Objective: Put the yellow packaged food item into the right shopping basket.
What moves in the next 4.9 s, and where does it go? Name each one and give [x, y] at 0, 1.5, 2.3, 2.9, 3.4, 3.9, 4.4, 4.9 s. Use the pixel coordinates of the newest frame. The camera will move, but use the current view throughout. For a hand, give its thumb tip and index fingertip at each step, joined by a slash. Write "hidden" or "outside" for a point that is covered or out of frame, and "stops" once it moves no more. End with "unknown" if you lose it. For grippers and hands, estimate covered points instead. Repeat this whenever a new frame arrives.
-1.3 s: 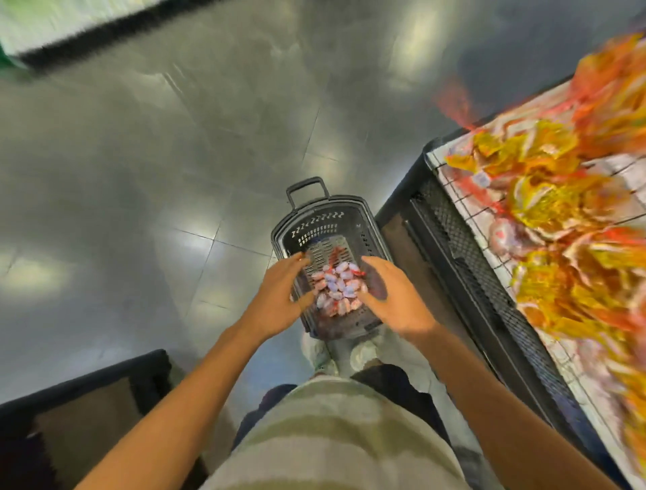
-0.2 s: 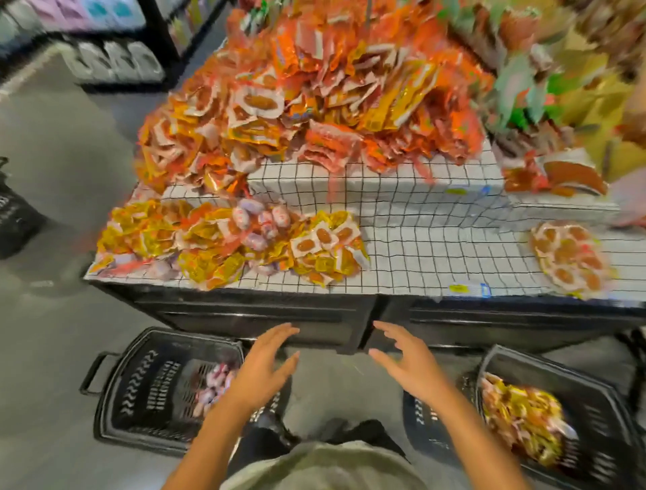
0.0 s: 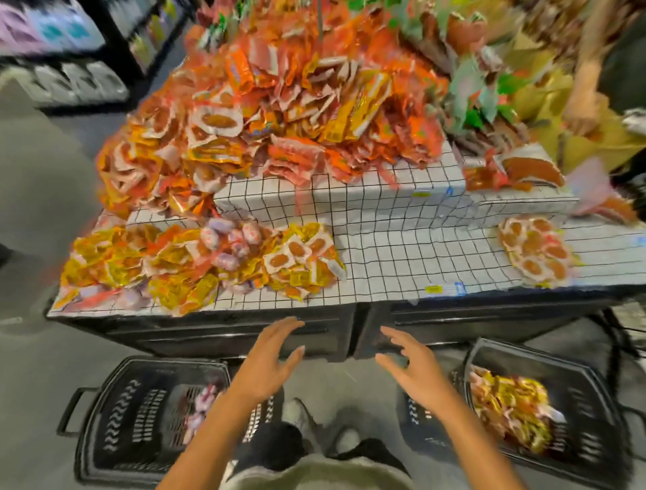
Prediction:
net bag of yellow snack packets: [300, 260] [301, 254] [334, 248] [354, 221] [408, 234] [470, 234] [492, 237] [498, 236]
net bag of yellow snack packets: hidden hidden hidden [325, 281] [328, 264] stops
left hand: [303, 348]/[302, 322] [278, 282]/[280, 268] [309, 258]/[307, 241] [358, 244]/[365, 222] [407, 225]/[385, 229] [464, 232]/[459, 236] [486, 233]/[480, 235] [491, 233]/[484, 232]
right hand: [377, 359]/[380, 331] [317, 249]/[321, 247] [352, 235]/[354, 231] [355, 215]/[352, 206] [396, 197]/[396, 187] [559, 233]/[582, 226] [533, 239]/[569, 249] [544, 234]/[544, 237]

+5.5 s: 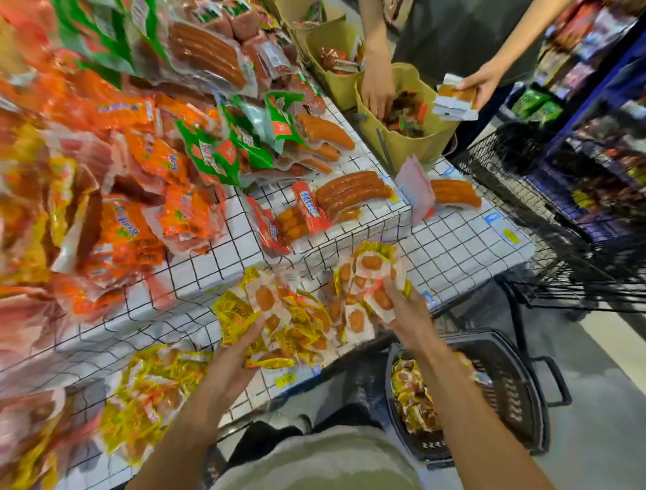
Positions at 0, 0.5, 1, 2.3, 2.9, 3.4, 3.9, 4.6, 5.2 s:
net bag of yellow snack packets: [275, 319] [264, 339] [332, 374] [417, 372] [413, 384] [413, 384] [413, 384] hidden hidden
net bag of yellow and white snack packets: [369, 290] [347, 373] [441, 454] [455, 407] [444, 412] [444, 412] [444, 412] hidden hidden
left hand: [264, 322]/[272, 313] [229, 353]/[236, 337] [330, 402]/[330, 369] [440, 371]/[438, 364] [417, 394]/[415, 379] [516, 388]/[519, 372] [513, 477]/[507, 427] outside outside
right hand: [383, 279]/[376, 281] [366, 366]/[361, 357] [477, 461]/[466, 444] [465, 406]/[459, 405] [439, 419]/[439, 416] [562, 429]/[558, 418] outside/[614, 488] outside/[434, 456] outside/[206, 487]

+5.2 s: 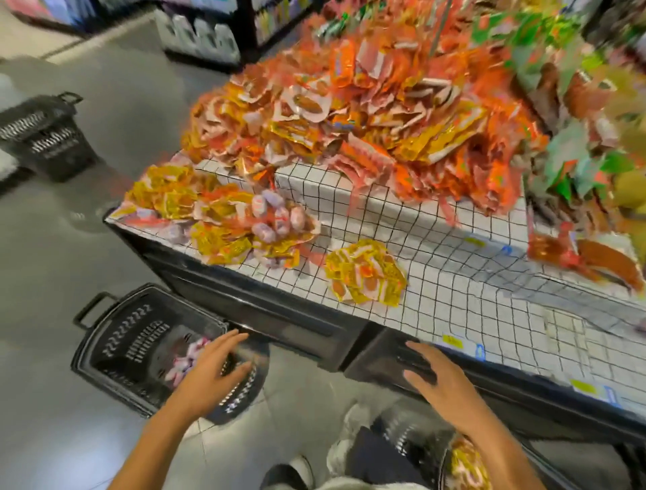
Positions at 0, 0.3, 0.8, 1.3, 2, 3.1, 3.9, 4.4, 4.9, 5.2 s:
net bag of yellow snack packets: [365, 273] [365, 273] [361, 281] [347, 278] [344, 266] [343, 264] [339, 262] [346, 249] [340, 234] [322, 235]
net bag of yellow snack packets: [224, 207] [224, 207] [224, 207] [224, 207] [224, 207] [224, 207] [233, 201] [216, 200] [216, 175] [218, 165]
left hand: [250, 367]/[247, 335] [262, 316]/[257, 292] [288, 263]/[286, 248] [238, 240]/[246, 232] [227, 205]/[210, 198] [232, 190]/[216, 189] [239, 213]/[230, 200] [212, 192]/[201, 182] [205, 160]/[199, 147] [211, 153]/[207, 132]
right hand: [406, 374]/[406, 344] [387, 299]/[394, 276] [372, 257]/[393, 263] [348, 257]/[349, 269] [341, 243]/[345, 252] [349, 245]/[347, 253] [338, 239]/[343, 244] [348, 227]/[350, 229] [343, 211]/[342, 212] [330, 212]/[330, 218]

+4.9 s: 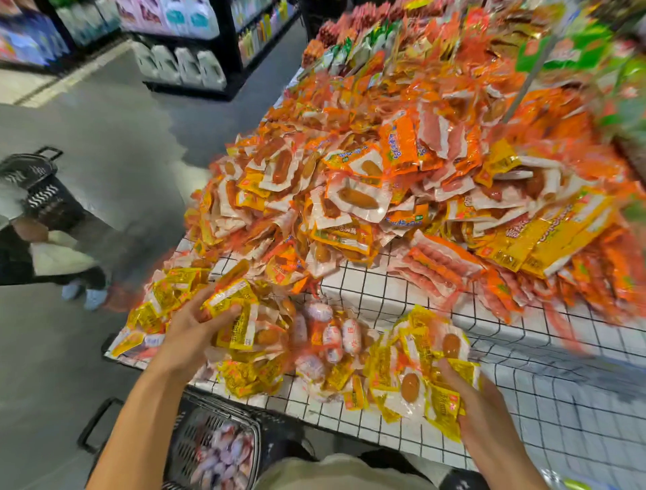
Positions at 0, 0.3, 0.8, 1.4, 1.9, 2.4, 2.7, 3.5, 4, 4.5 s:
net bag of yellow snack packets: [422, 369] [391, 359] [398, 361] [423, 359] [519, 446] outside outside outside outside outside
net bag of yellow snack packets: [252, 318] [258, 312] [252, 299] [287, 315] [393, 376] outside outside outside outside outside
left hand: [238, 306]/[224, 278] [248, 300]/[236, 265] [234, 281]/[222, 243] [272, 294]/[263, 251] [384, 361]/[380, 311] outside/[571, 487] outside outside outside outside
right hand: [439, 361]/[432, 355] [412, 352]/[407, 350] [419, 355]/[415, 353] [450, 357]/[445, 348] [570, 468]/[561, 453] outside outside outside outside outside

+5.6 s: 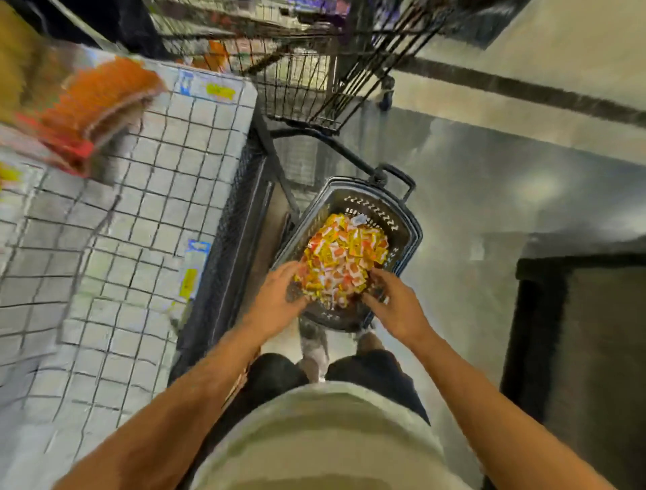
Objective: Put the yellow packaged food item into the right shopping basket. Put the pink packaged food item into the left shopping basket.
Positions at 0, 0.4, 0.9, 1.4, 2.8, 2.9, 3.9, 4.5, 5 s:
left hand: [307, 299]/[302, 269] [287, 370]/[278, 322] [295, 432]/[264, 383] outside outside outside outside outside outside
right hand: [364, 301]/[371, 273] [380, 368]/[383, 328] [380, 375]/[362, 342] outside/[205, 471] outside outside outside outside outside

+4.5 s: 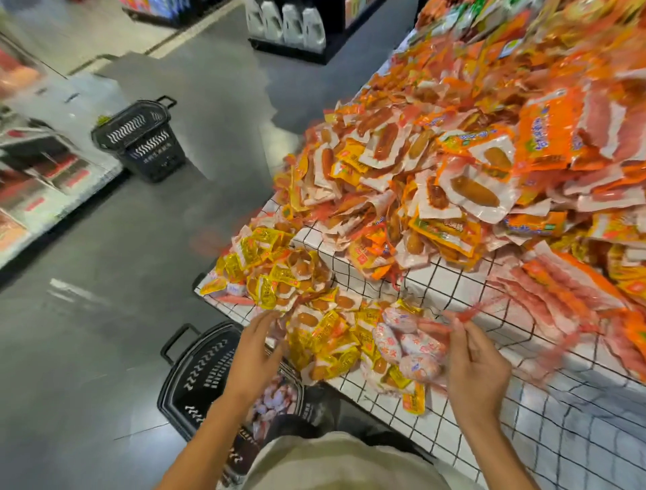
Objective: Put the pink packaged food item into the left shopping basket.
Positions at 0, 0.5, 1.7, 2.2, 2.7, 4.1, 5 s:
net bag of pink mini sausages: [409, 345] [387, 334] [374, 328] [373, 328] [372, 333] [187, 452] [239, 396]
net bag of pink mini sausages: [275, 328] [271, 317] [256, 327] [258, 332] [251, 351] outside [212, 428]
left hand: [284, 340]/[282, 313] [284, 322]/[268, 324] [262, 319]/[250, 306] [263, 324]/[256, 319] [249, 352]/[247, 335] outside [209, 423]/[206, 424]
right hand: [465, 324]/[446, 315] [420, 302]/[407, 293] [407, 293]/[390, 288] [404, 295]/[392, 285] [413, 297]/[404, 288] [186, 414]/[172, 422] [240, 381]/[237, 386]

